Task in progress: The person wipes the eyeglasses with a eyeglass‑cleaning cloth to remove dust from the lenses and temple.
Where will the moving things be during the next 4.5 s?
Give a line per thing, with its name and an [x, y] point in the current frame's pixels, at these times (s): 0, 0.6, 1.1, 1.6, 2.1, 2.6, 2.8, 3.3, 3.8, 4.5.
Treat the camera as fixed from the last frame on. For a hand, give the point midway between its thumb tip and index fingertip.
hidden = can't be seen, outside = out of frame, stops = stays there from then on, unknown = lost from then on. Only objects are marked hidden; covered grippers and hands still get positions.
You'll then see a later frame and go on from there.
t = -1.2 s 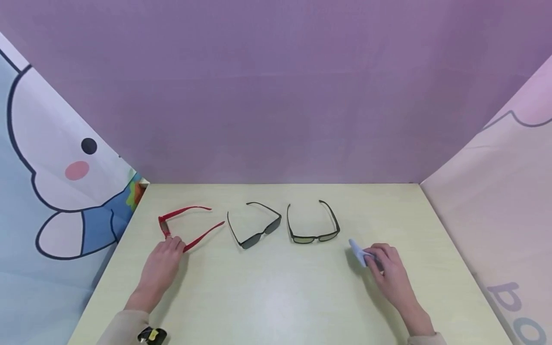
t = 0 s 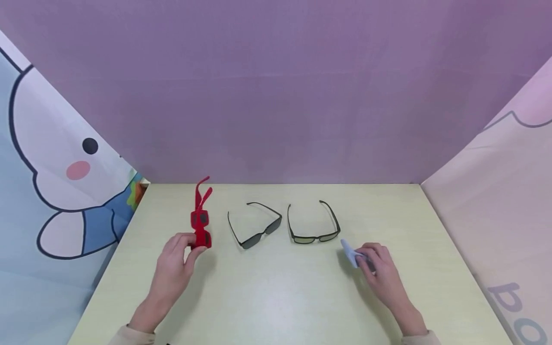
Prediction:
red-framed sunglasses: [200, 228] [234, 228] [257, 224] [275, 220] [293, 230] [305, 231] [308, 232] [309, 233] [311, 233] [306, 234]
light blue cleaning cloth: [351, 253] [344, 253] [333, 250] [323, 247] [310, 242] [307, 244] [301, 249] [301, 250] [303, 251] [310, 244]
left hand: [200, 247] [219, 245] [236, 239] [257, 238] [272, 242] [282, 243] stops
right hand: [356, 257] [348, 257] [338, 253] [328, 250] [312, 245] [302, 241] [297, 249] [298, 248] [300, 250] [304, 243]

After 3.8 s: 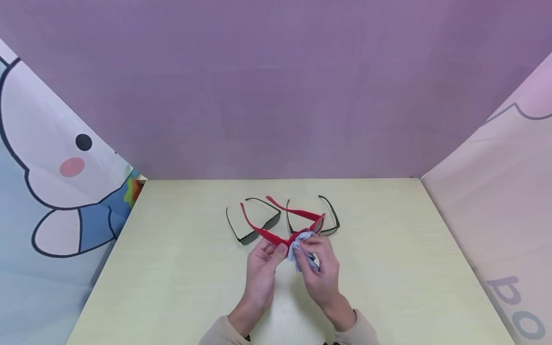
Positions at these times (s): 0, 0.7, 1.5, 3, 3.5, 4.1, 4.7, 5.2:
red-framed sunglasses: [309, 230] [305, 230] [306, 230] [309, 237] [312, 240] stops
light blue cleaning cloth: [301, 247] [309, 240] [301, 248] [325, 241] [328, 240] stops
right hand: [298, 246] [303, 239] [298, 247] [322, 239] stops

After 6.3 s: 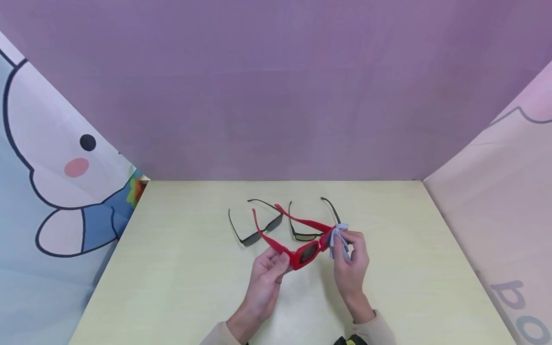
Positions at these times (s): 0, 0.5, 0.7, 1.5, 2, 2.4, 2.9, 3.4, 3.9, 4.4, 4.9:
red-framed sunglasses: [320, 244] [320, 245] [321, 246] [318, 248] [309, 254] [313, 243] [311, 241] stops
light blue cleaning cloth: [340, 240] [337, 242] [340, 240] [338, 243] [323, 250] [312, 258] stops
left hand: [290, 251] [290, 251] [291, 251] [298, 261] [305, 281] [306, 283] [303, 279] stops
right hand: [335, 236] [333, 238] [336, 237] [335, 241] [318, 251] [303, 261] stops

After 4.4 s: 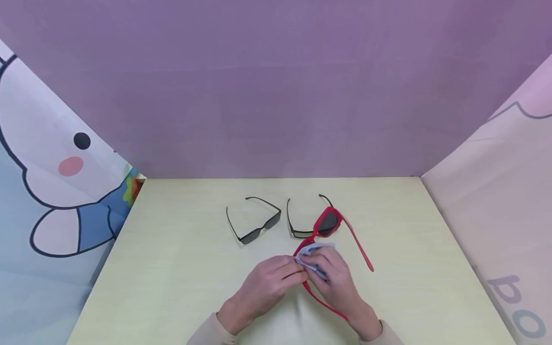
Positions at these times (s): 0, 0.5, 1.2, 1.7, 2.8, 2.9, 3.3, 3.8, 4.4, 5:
light blue cleaning cloth: [312, 257] [311, 256] [311, 257] [309, 259] [338, 237] [339, 237] [341, 238] [338, 238] [337, 237] [333, 242]
right hand: [302, 262] [302, 261] [301, 262] [299, 266] [332, 234] [333, 234] [334, 235] [333, 235] [333, 234] [327, 239]

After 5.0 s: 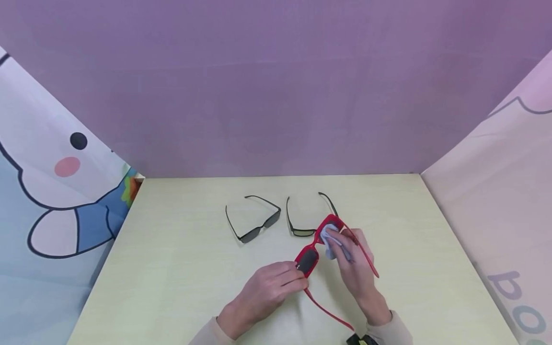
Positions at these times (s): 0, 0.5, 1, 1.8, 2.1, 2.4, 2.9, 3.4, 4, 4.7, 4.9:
red-framed sunglasses: [315, 243] [316, 244] [316, 245] [314, 246] [316, 247] [314, 246] [310, 246] [304, 254] [296, 262] stops
light blue cleaning cloth: [333, 241] [335, 239] [337, 238] [330, 245] [337, 240] [329, 246] [327, 259] [332, 266] [322, 254] [334, 241] [321, 251]
right hand: [327, 237] [329, 237] [332, 235] [325, 240] [331, 238] [324, 246] [322, 256] [330, 266] [318, 257] [326, 243] [314, 253]

